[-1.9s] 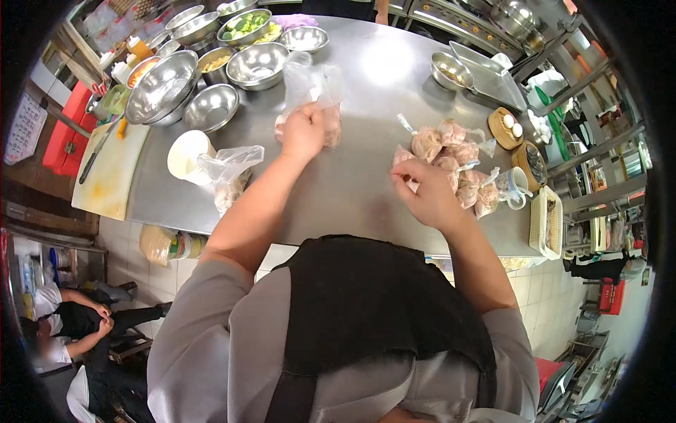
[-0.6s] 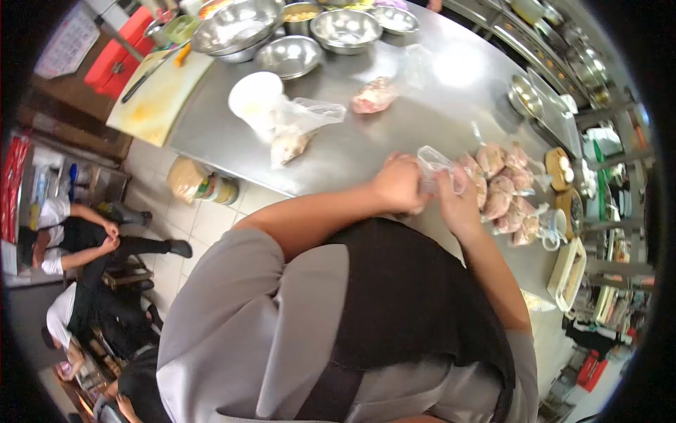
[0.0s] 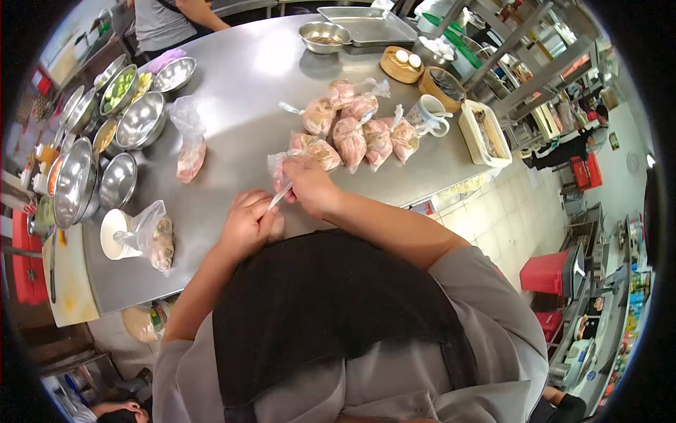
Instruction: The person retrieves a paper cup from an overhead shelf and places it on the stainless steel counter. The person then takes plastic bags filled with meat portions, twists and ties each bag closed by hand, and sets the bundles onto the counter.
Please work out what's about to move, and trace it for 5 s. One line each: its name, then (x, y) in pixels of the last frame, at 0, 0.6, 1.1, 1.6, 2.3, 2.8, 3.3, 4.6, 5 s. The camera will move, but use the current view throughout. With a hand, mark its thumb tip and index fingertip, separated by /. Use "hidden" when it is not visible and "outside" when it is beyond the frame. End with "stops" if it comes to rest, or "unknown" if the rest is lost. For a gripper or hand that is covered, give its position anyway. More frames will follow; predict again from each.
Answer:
clear plastic bag of pink meat: (275, 211) (249, 183) (245, 157) (238, 178) (271, 232) (263, 225) (261, 223) (244, 214) (248, 208)
left hand: (272, 209)/(275, 205) (216, 158)/(235, 150) (204, 148)/(219, 132) (214, 158)/(220, 141) (258, 220)/(261, 213) (260, 210)/(260, 206) (251, 208)/(251, 195) (232, 210)/(240, 211) (254, 212)/(247, 197)
right hand: (281, 160)/(276, 173) (258, 186)/(267, 145) (260, 178)/(263, 123) (254, 207)/(250, 196) (275, 218)/(278, 214) (271, 197)/(270, 192) (259, 210)/(274, 209) (253, 195)/(261, 189) (256, 204)/(256, 200)

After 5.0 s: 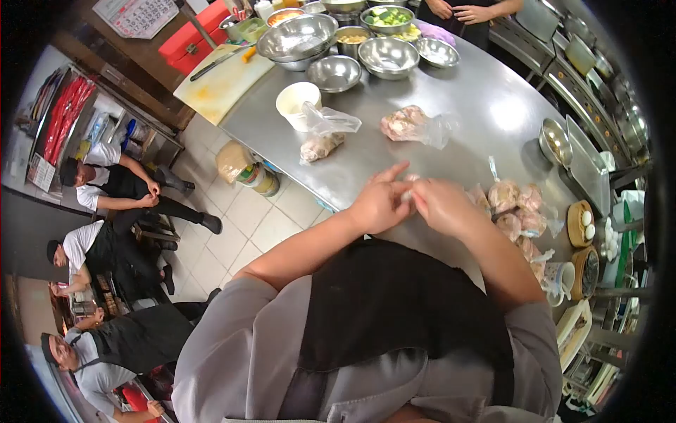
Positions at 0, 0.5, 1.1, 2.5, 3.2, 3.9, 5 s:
clear plastic bag of pink meat: (409, 197) (411, 203) hidden (398, 214) (398, 211) (401, 216) (410, 228)
left hand: (409, 203)/(416, 189) (411, 205)/(410, 196) (409, 199)/(413, 188) (405, 193)/(408, 191) (404, 189)/(411, 191) (409, 191)/(415, 198) (405, 213)/(417, 213)
right hand: (417, 200)/(419, 198) (408, 199)/(413, 196) (412, 197)/(414, 197) (408, 198)/(410, 192) (415, 196)/(416, 189) (420, 198)/(423, 196) (420, 211)/(418, 224)

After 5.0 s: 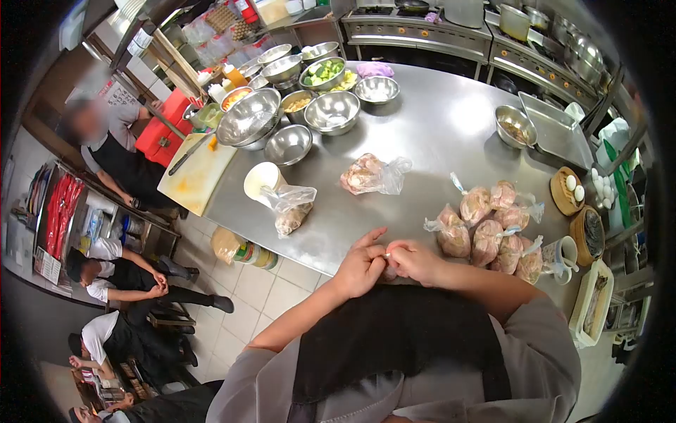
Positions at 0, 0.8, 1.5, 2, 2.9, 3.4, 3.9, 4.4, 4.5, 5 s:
clear plastic bag of pink meat: (389, 270) (365, 235) (331, 202) stops
clear plastic bag of pink meat: (365, 174) (365, 174) (375, 233) (385, 245) (395, 224) (381, 202) (387, 196) (373, 269) (371, 269) (372, 257)
left hand: (378, 259)/(391, 254) (349, 224)/(355, 227) (388, 241)/(369, 210) (388, 239)/(385, 221) (373, 202)/(388, 204) (359, 177)/(378, 168) (371, 173)/(383, 157) (382, 245)/(383, 252) (373, 247)/(373, 255) (383, 250)/(383, 229)
right hand: (390, 253)/(392, 265) (370, 207)/(371, 178) (363, 221)/(366, 219) (377, 226)/(371, 214) (391, 241)/(393, 204) (402, 237)/(407, 192) (406, 240)/(405, 202) (375, 271)/(364, 245) (377, 270)/(370, 245) (378, 265)/(380, 264)

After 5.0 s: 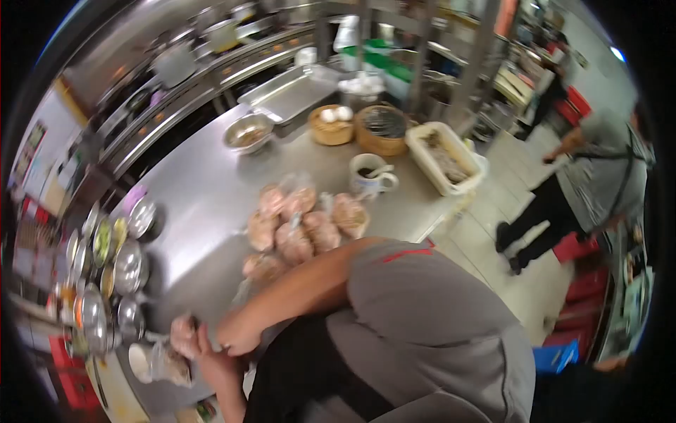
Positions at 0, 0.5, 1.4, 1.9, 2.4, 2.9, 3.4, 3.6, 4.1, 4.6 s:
clear plastic bag of pink meat: (231, 352) (220, 351) (217, 345) (219, 346) (220, 350) (219, 347) (228, 359) (227, 357) (233, 355) (229, 348)
left hand: (225, 340)/(209, 328) (223, 347)/(223, 346) (234, 339)/(226, 332) (225, 341)/(216, 338) (219, 343)/(215, 341) (213, 341)/(214, 339) (218, 345)/(223, 340) (212, 341)/(216, 334) (216, 338)/(218, 329) (227, 339)/(236, 336)
right hand: (234, 352)/(238, 347) (219, 322)/(232, 325) (220, 346)/(218, 343) (219, 338)/(221, 336) (216, 335)/(222, 336) (223, 341)/(222, 337) (223, 343)/(226, 340) (220, 341)/(219, 337) (223, 339)/(220, 338) (217, 332)/(220, 324)

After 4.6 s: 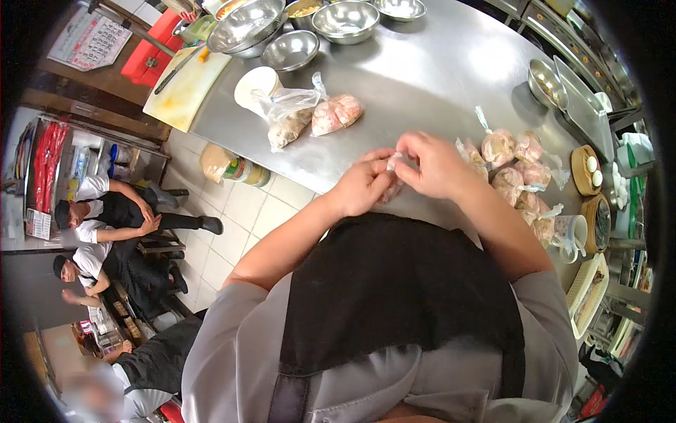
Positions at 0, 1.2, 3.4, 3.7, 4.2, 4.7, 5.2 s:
clear plastic bag of pink meat: (391, 184) (351, 112) stops
clear plastic bag of grayish-brown meat: (288, 126) (286, 123) (391, 122) (410, 154) (393, 186) (375, 160) (382, 184)
left hand: (393, 175)/(397, 181) (266, 110)/(274, 110) (365, 83)/(385, 90) (394, 148)/(404, 151) (393, 178)/(402, 169) (373, 139)/(377, 125) (375, 169)/(365, 160)
right hand: (399, 160)/(408, 159) (392, 190)/(393, 174) (407, 137)/(403, 126) (397, 200)/(370, 184) (411, 178)/(417, 175) (375, 147)/(385, 150) (387, 161)/(394, 163)

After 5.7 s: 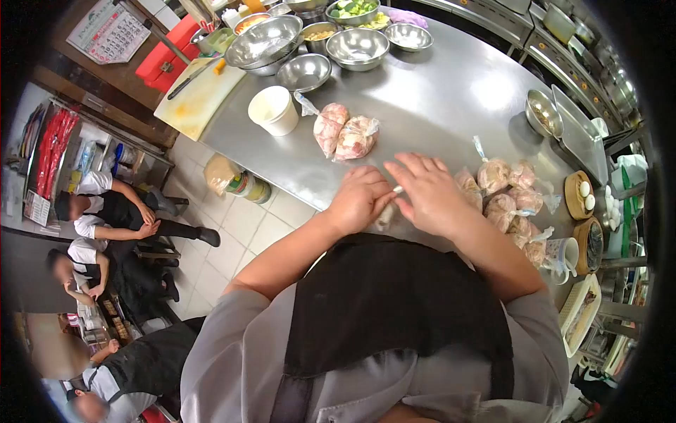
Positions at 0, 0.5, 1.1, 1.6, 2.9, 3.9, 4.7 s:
clear plastic bag of grayish-brown meat: (386, 211) (376, 208) (380, 187) hidden (369, 199) (376, 206) (383, 213)
left hand: (391, 197)/(393, 189) (378, 189)/(380, 188) (380, 189)/(384, 180) (385, 204)/(388, 188) (364, 177)/(367, 173) (375, 177)/(384, 175) (377, 182)/(389, 183)
right hand: (401, 184)/(402, 177) (389, 180)/(394, 185) (389, 198)/(392, 194) (378, 196)/(385, 193) (380, 185)/(385, 176) (389, 186)/(388, 177) (394, 188)/(395, 182)

